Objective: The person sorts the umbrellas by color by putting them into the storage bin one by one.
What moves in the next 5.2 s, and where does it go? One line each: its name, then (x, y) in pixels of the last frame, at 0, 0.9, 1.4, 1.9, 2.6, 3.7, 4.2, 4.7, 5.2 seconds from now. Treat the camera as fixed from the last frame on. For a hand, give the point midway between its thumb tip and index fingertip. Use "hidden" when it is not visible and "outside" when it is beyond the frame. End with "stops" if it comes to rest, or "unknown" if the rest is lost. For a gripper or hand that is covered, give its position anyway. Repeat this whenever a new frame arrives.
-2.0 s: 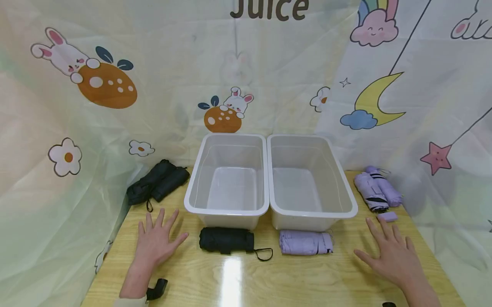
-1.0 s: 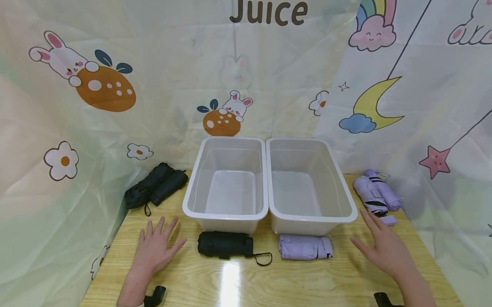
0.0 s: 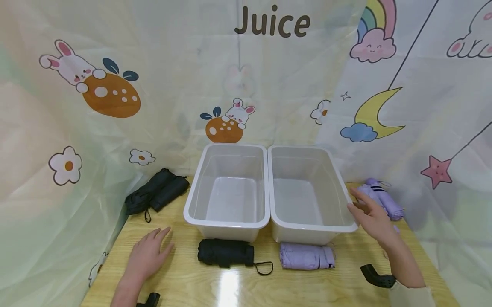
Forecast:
black folded umbrella: (170, 193) (170, 193) (170, 193) (173, 191) (173, 193) (160, 184) (169, 167) (210, 157) (229, 159)
left hand: (171, 238) (172, 224) (174, 197) (177, 189) (180, 190) (169, 179) (182, 163) (221, 157) (241, 161)

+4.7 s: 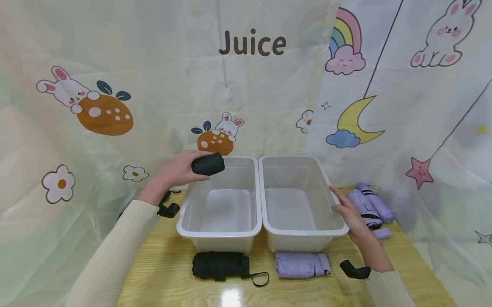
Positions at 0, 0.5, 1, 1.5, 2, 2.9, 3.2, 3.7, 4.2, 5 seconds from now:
black folded umbrella: (200, 166) (219, 169) (229, 176) (232, 182) (233, 189) (230, 193) stops
left hand: (212, 167) (232, 171) (240, 179) (240, 185) (241, 193) (236, 174) (205, 161) (159, 185) (146, 202) (153, 205)

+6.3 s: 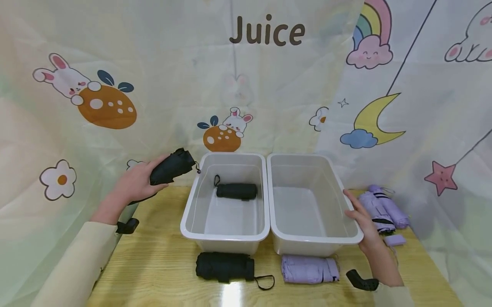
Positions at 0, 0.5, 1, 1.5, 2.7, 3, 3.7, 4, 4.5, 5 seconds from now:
bulky black folded umbrella: (162, 172) (203, 166) (231, 176) (237, 181) (237, 203) (237, 204) (232, 207) stops
left hand: (169, 171) (206, 167) (231, 176) (240, 180) (240, 203) (240, 205) (246, 187) (245, 198) (242, 257) (235, 276)

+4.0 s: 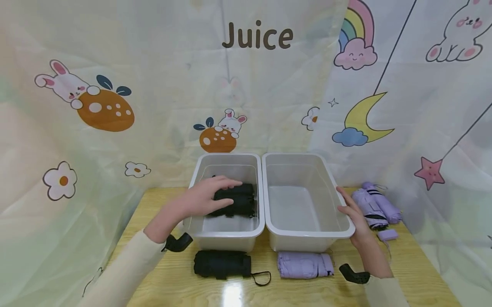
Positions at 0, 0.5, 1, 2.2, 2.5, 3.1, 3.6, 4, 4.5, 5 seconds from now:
black folded umbrella with wrist loop: (222, 264) (222, 264) (225, 264) (223, 275) (225, 267) (229, 202) (228, 182) (229, 179) (232, 182) (235, 186)
left hand: (240, 196) (237, 251) (232, 272) (234, 276) (238, 268) (240, 202) (237, 182) (237, 179) (239, 184) (242, 188)

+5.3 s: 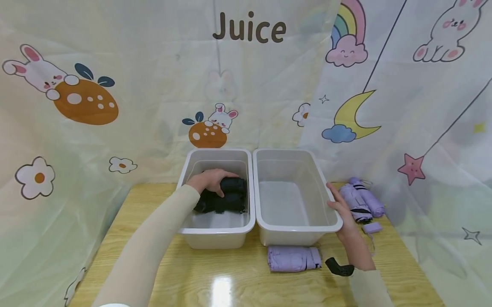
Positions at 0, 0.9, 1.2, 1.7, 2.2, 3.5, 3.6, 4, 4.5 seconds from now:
purple folded umbrella: (356, 204) (356, 204) (356, 204) (356, 204) (356, 204) (352, 200) (351, 200) (348, 199) (348, 195)
left hand: (233, 187) (222, 172) (191, 164) (174, 185) (183, 185) stops
right hand: (331, 192) (331, 191) (331, 191) (331, 191) (331, 191) (353, 199) (352, 199) (348, 196) (348, 192)

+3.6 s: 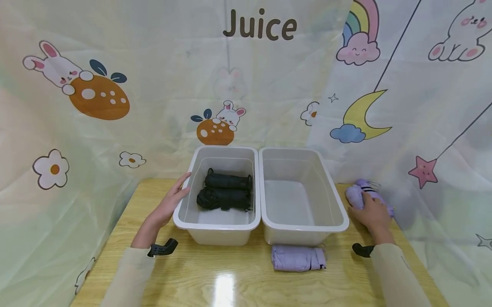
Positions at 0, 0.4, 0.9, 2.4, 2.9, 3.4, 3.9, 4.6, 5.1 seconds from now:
purple folded umbrella: (359, 201) (356, 200) (356, 196) (289, 165) (284, 173) (283, 179) (284, 183) stops
right hand: (360, 200) (356, 197) (356, 193) (282, 165) (276, 174) (277, 178) (278, 184) (294, 154) (353, 164)

